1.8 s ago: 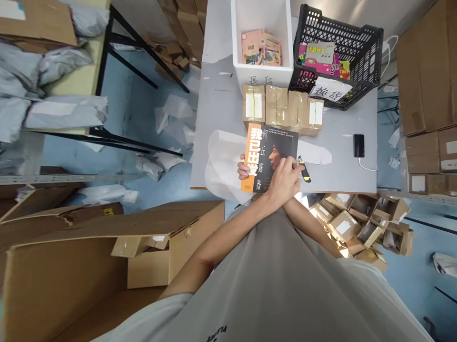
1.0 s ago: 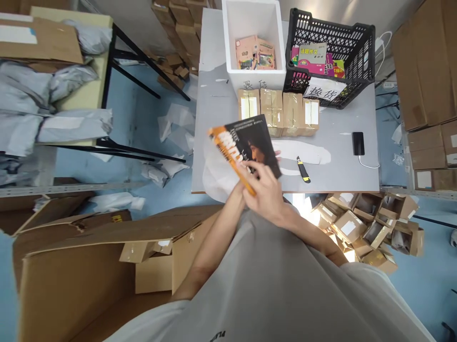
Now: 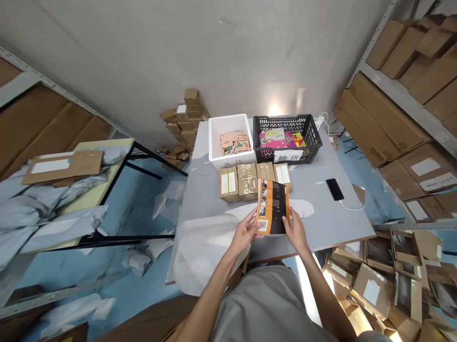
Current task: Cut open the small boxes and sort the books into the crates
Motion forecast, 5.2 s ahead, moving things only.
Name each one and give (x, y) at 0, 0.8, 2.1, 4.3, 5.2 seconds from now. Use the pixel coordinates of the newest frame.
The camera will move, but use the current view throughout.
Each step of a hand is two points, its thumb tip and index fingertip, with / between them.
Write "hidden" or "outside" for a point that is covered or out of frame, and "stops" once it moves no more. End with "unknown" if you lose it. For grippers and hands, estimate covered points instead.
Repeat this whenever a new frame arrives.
black and orange book: (273, 207) (274, 180) (269, 140) stops
white foam wrapping sheet: (204, 253) (204, 253) (221, 246) (235, 254) (384, 309)
open empty cardboard box: (239, 272) (239, 272) (231, 253) (249, 242) (364, 294)
left hand: (267, 224)/(263, 206) (264, 184)/(259, 182) (222, 256)/(211, 240) (195, 240)/(211, 243) (366, 288)/(361, 285)
right hand: (281, 216)/(284, 207) (288, 185)/(284, 176) (249, 245)/(253, 225) (255, 247)/(253, 245) (430, 332)/(418, 325)

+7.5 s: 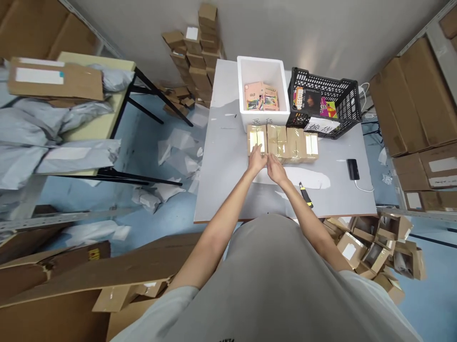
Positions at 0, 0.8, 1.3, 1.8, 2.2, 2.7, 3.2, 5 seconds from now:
small taped box with white labels: (257, 141) (244, 150) (267, 193) (264, 197) (266, 191) (264, 192) (265, 189) (264, 195)
left hand: (265, 155)/(263, 144) (253, 157)/(237, 151) (252, 208)/(260, 185) (251, 215)/(246, 199) (251, 201)/(249, 197) (244, 205)/(246, 201) (248, 200)/(247, 198) (245, 207)/(246, 205)
right hand: (268, 164)/(267, 154) (271, 170)/(272, 158) (279, 201)/(277, 190) (277, 205)/(278, 196) (281, 197)/(281, 194) (283, 201)/(281, 200) (281, 196)/(281, 194) (285, 201)/(284, 202)

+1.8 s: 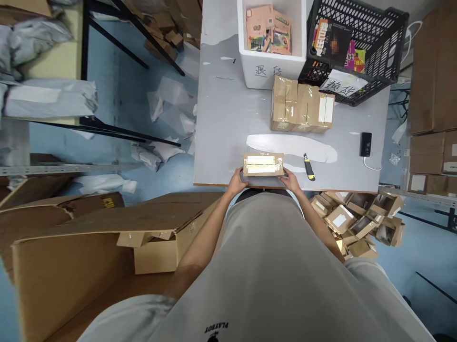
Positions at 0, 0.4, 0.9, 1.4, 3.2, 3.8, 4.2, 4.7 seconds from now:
left hand: (249, 183)/(244, 166) (250, 169)/(247, 164) (242, 172)/(244, 168) (246, 168)/(246, 165) (243, 174)/(244, 172) (247, 165)/(245, 163) (244, 164)/(246, 164) (250, 174)/(250, 165)
right hand: (277, 176)/(278, 167) (281, 168)/(281, 165) (283, 172)/(281, 170) (282, 166)/(282, 165) (285, 173)/(283, 173) (285, 163)/(284, 163) (287, 162)/(284, 163) (280, 171)/(279, 166)

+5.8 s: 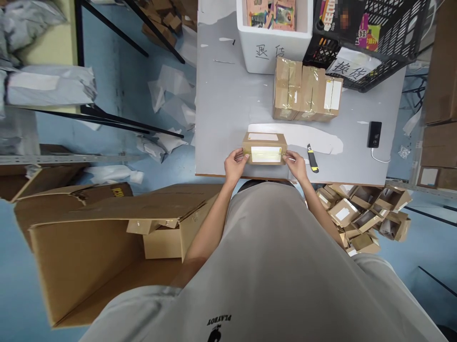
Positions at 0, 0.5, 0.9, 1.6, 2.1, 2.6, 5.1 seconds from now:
small taped box with white labels: (265, 149) (269, 152) (282, 150) (271, 153) (287, 154) (274, 153) (249, 146)
left hand: (248, 155)/(244, 149) (251, 154)/(251, 150) (273, 156)/(267, 150) (260, 157)/(255, 154) (268, 157)/(266, 156) (255, 154)/(255, 152) (232, 148)/(232, 145)
right hand: (282, 156)/(283, 152) (283, 156)/(285, 151) (295, 153)/(293, 149) (281, 158)/(277, 154) (313, 156)/(311, 153) (291, 155)/(289, 151) (245, 174)/(240, 158)

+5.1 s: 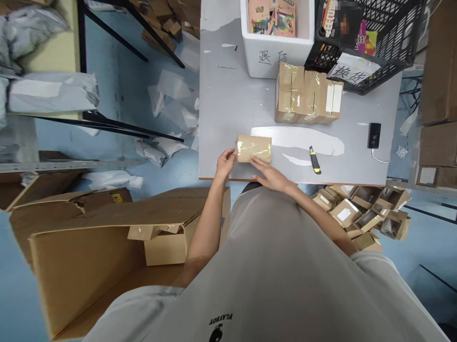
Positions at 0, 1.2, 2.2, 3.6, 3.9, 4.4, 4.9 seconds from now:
small taped box with white labels: (254, 149) (273, 154) (273, 154) (270, 162) stops
small taped cardboard box: (290, 92) (286, 94) (251, 89) stops
small taped cardboard box: (314, 97) (309, 98) (276, 89) stops
small box with white label: (333, 101) (332, 101) (298, 93) stops
black and yellow utility knife: (315, 161) (315, 161) (315, 161) (293, 153) (270, 164) stops
right hand: (251, 177)/(246, 161) (324, 111)/(330, 112) (300, 126)/(306, 124) (286, 153)/(289, 158) (267, 164)/(268, 160) (265, 167)/(263, 160) (265, 163)/(263, 160)

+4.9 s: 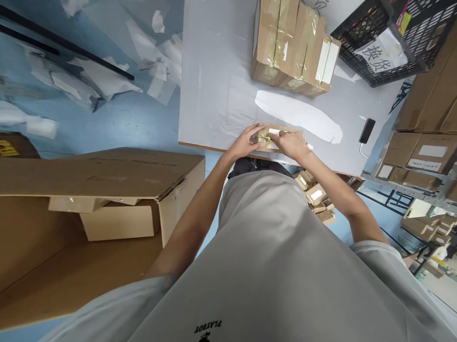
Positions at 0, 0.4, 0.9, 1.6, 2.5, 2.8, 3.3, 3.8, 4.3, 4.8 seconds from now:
small taped box with white labels: (276, 139) (276, 138) (274, 139) (280, 138) (291, 138) (290, 138) (289, 137) (289, 138) (289, 139) (290, 143)
black and yellow utility knife: (279, 141) (295, 141) (318, 143) (317, 141) (286, 151) (285, 152) (285, 151) (287, 159) (285, 158) (301, 160)
left hand: (266, 146)/(265, 127) (265, 145)/(262, 127) (258, 140)/(251, 125) (259, 141)/(251, 122) (275, 132)/(274, 129) (275, 132)/(274, 129) (273, 132)/(272, 128) (273, 131)/(273, 127) (273, 131)/(272, 128) (277, 134)/(275, 131)
right hand: (275, 140)/(270, 136) (291, 139)/(285, 140) (311, 146)/(306, 144) (302, 136)/(299, 139) (282, 155)/(278, 144) (281, 155)/(277, 144) (281, 154)/(278, 145) (286, 163)/(281, 155) (283, 160)/(279, 152) (298, 160)/(293, 152)

